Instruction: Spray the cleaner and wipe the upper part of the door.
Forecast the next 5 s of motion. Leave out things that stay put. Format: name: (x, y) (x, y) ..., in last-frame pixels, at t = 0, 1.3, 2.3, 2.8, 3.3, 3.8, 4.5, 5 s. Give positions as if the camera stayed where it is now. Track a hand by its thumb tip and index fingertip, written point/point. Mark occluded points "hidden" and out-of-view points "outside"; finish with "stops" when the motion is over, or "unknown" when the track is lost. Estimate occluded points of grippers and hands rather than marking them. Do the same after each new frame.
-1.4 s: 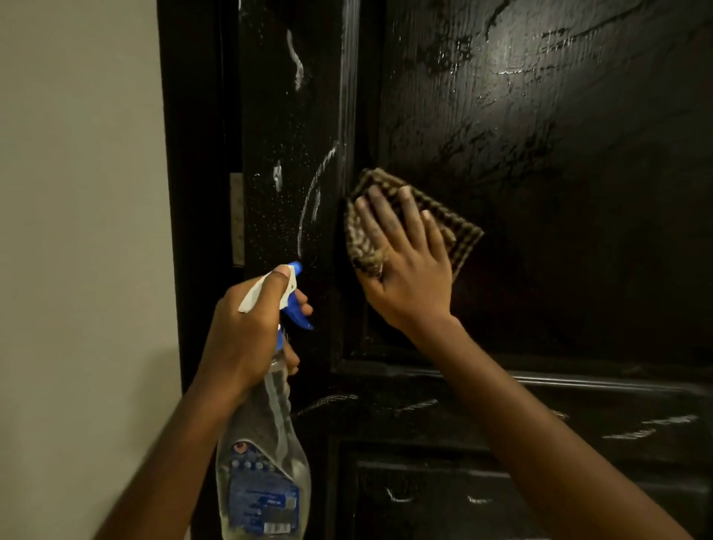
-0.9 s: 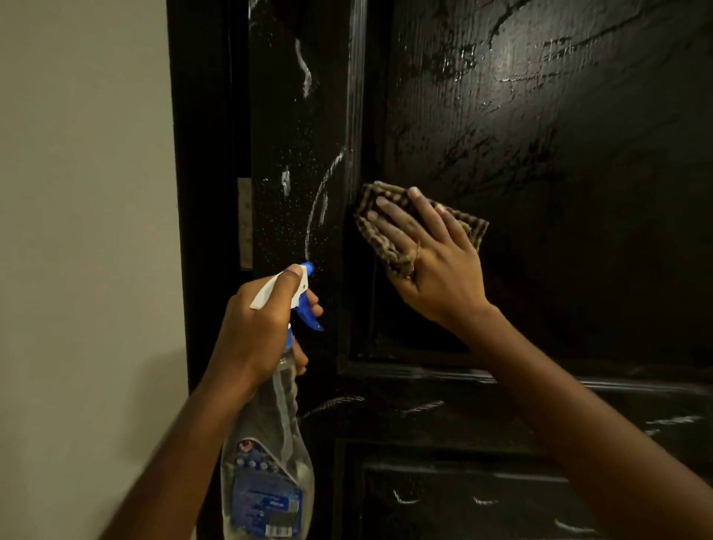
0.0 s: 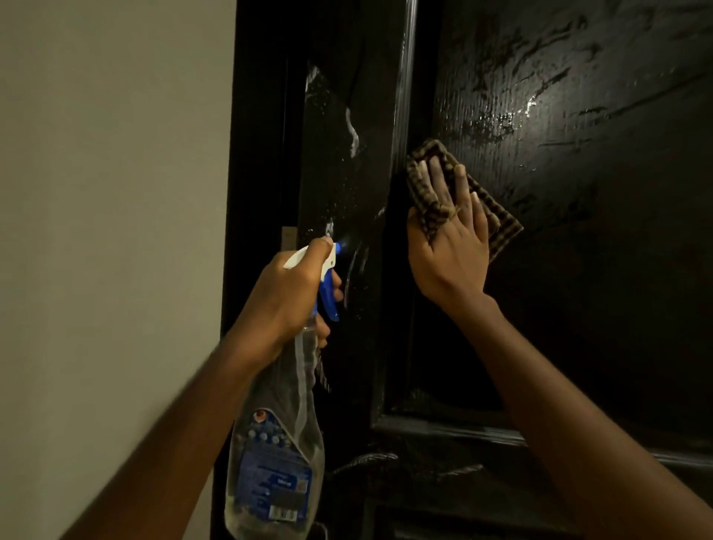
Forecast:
clear spray bottle with blue and white trigger: (284, 390) (224, 349) (240, 419) (223, 454) (210, 469) (207, 489) outside outside
brown checkered cloth: (457, 203) (375, 69) (377, 272) (363, 214) (422, 240) (380, 381) (333, 405) (352, 407)
left hand: (326, 235)/(341, 283) (243, 187)/(271, 236) (273, 264)/(292, 311) (264, 305)/(277, 348) (235, 315)/(258, 351) (237, 330)/(261, 366) (228, 413)/(248, 443) (224, 423)/(249, 451)
right hand: (412, 211)/(424, 162) (336, 105)/(330, 55) (352, 308)/(335, 258) (316, 245)/(318, 196) (373, 264)/(385, 211) (355, 413)/(342, 362) (300, 444)/(296, 387) (313, 436)/(320, 380)

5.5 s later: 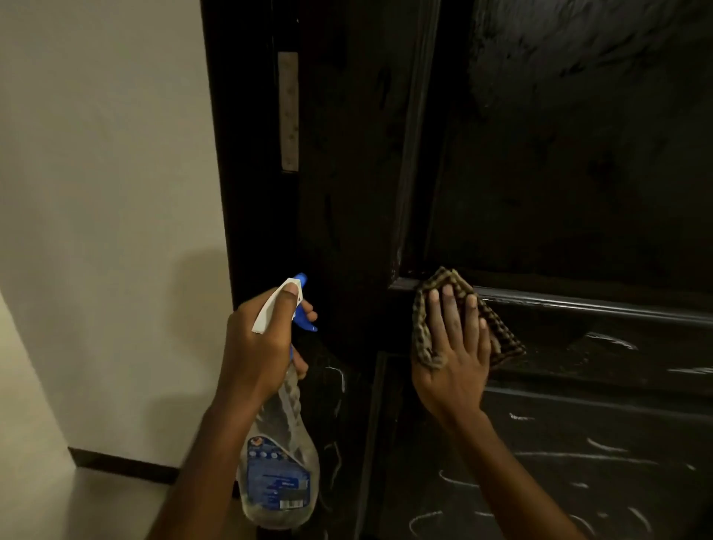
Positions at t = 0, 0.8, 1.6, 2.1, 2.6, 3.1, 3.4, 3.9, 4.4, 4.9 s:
clear spray bottle with blue and white trigger: (280, 412) (304, 406) (347, 403) (402, 402) (465, 397) (502, 396) (524, 402) (619, 408) (697, 426) (659, 408)
brown checkered cloth: (462, 321) (434, 306) (567, 328) (656, 337) (672, 337) (666, 339) outside outside outside outside
left hand: (288, 285)/(310, 312) (312, 278)/(334, 304) (364, 277)/(380, 306) (427, 282)/(439, 315) (494, 279)/(505, 316) (539, 281)/(550, 318) (564, 284)/(572, 323) (686, 289)/(678, 334) outside (695, 285)/(707, 327)
right hand: (417, 335)/(438, 286) (396, 324)/(401, 275) (525, 331)/(545, 297) (625, 338)/(647, 308) (643, 338)/(663, 300) (624, 343)/(685, 319) outside outside outside outside

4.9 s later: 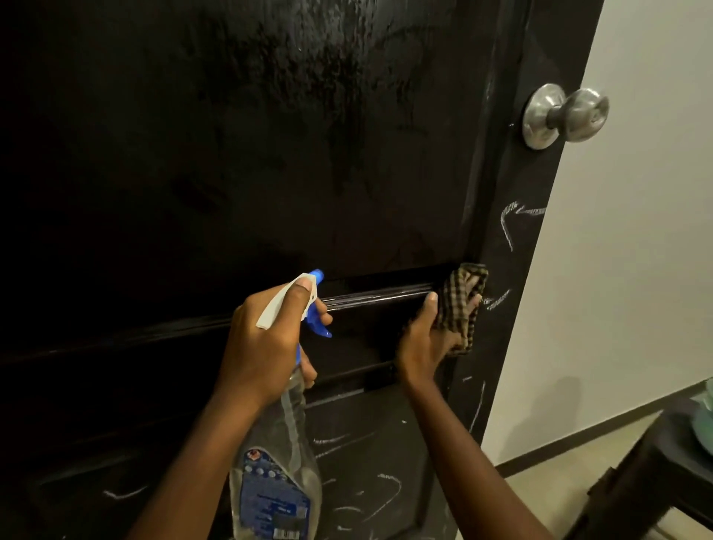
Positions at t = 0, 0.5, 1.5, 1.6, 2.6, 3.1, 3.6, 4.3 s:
clear spray bottle with blue and white trigger: (278, 423) (259, 427) (423, 406) (425, 393) (399, 343) (386, 321) (394, 331) (384, 352)
brown checkered cloth: (461, 306) (455, 319) (571, 338) (577, 328) (507, 235) (512, 96) (504, 248) (492, 214)
left hand: (300, 278)/(324, 316) (300, 283)/(318, 328) (492, 272)/(490, 310) (495, 258)/(490, 301) (437, 214)/(444, 254) (421, 178)/(432, 225) (430, 193)/(439, 237) (413, 220)/(426, 259)
right hand: (433, 298)/(478, 289) (420, 304)/(445, 308) (571, 327)/(546, 317) (580, 315)/(556, 307) (475, 248)/(497, 213) (482, 93)/(499, 60) (469, 265)/(498, 222) (474, 226)/(505, 195)

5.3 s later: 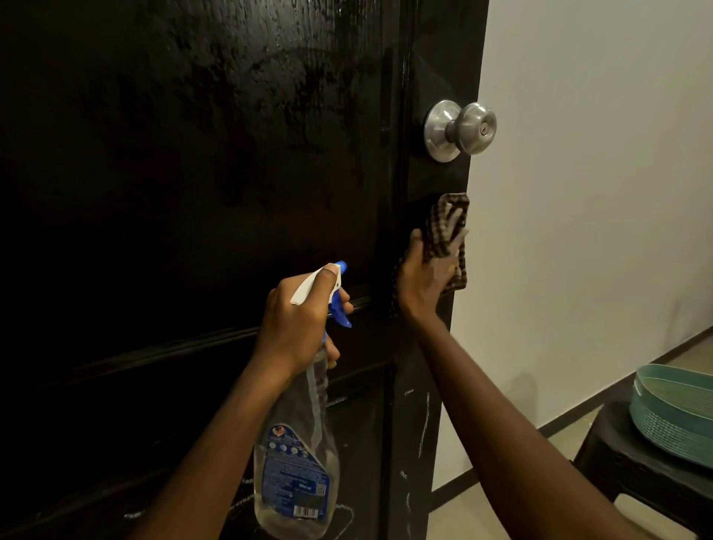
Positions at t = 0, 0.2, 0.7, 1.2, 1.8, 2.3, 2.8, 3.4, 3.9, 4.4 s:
clear spray bottle with blue and white trigger: (301, 406) (309, 409) (310, 429) (308, 455) (258, 518) outside outside outside outside outside
brown checkered cloth: (446, 241) (428, 292) (423, 327) (425, 343) (378, 344) (362, 334) (341, 338) (226, 370) (220, 374) (230, 385)
left hand: (329, 265)/(345, 301) (338, 270)/(354, 307) (340, 295)/(353, 331) (341, 325)/(352, 359) (282, 380)/(295, 406) (218, 400)/(243, 418) (162, 404)/(199, 418) (13, 450)/(81, 459) outside/(31, 476) outside/(56, 490)
right hand: (417, 235)/(455, 222) (399, 308)/(425, 273) (393, 340)/(412, 313) (401, 355)/(416, 336) (336, 350)/(382, 324) (324, 340)/(364, 308) (303, 343)/(341, 308) (172, 391)/(210, 337) (174, 388)/(212, 339) (184, 407)/(218, 353)

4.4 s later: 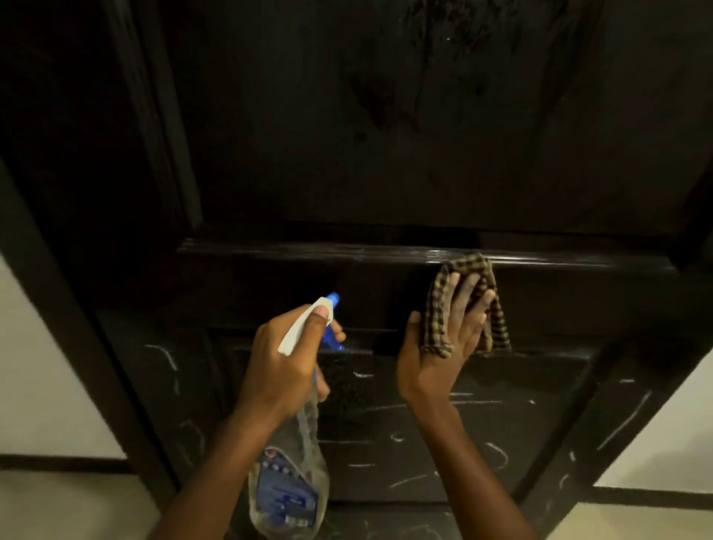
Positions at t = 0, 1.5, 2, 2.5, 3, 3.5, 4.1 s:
clear spray bottle with blue and white trigger: (294, 432) outside outside outside (79, 458) (157, 447) (252, 436)
brown checkered cloth: (466, 305) (146, 287) (224, 327) (260, 394) (290, 372) (303, 376) (432, 378)
left hand: (320, 303)/(340, 337) outside/(1, 367) outside/(3, 367) (14, 339)/(47, 356) (101, 341)/(137, 357) (184, 334)/(218, 351) (288, 327)/(309, 349)
right hand: (416, 310)/(463, 272) (101, 321)/(92, 262) (184, 350)/(190, 297) (237, 419)/(231, 376) (263, 388)/(270, 343) (274, 387)/(286, 350) (409, 377)/(421, 347)

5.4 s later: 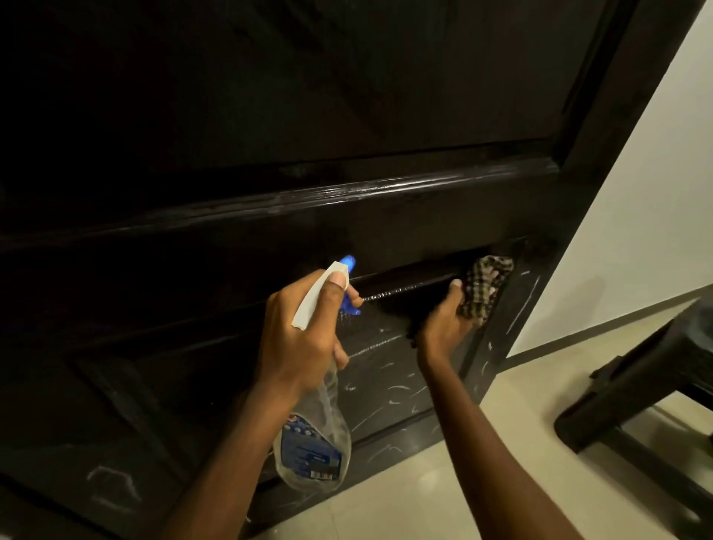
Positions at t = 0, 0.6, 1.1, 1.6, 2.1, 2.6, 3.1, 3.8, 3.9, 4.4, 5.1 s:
clear spray bottle with blue and white trigger: (315, 395) (138, 497) outside outside (111, 539) outside outside (368, 523) (361, 516) (342, 505) (316, 512)
brown checkered cloth: (483, 289) (366, 316) (162, 366) (196, 364) (241, 370) (331, 384) (434, 435) (507, 408) (501, 384) (428, 364) (451, 363)
left hand: (336, 272)/(354, 297) (136, 345)/(194, 355) outside outside/(25, 417) (63, 446)/(124, 430) (165, 532)/(205, 504) (314, 502)/(328, 497) (399, 427)/(402, 440) (392, 422)/(394, 434) (357, 424)/(363, 421) (330, 420)/(342, 430)
right hand: (454, 279)/(461, 289) (321, 310)/(377, 293) (130, 395)/(122, 344) (165, 390)/(154, 341) (211, 405)/(202, 355) (321, 398)/(304, 369) (434, 431)/(409, 408) (503, 415)/(480, 369) (493, 397)/(474, 351) (400, 377)/(412, 356) (420, 358)/(456, 351)

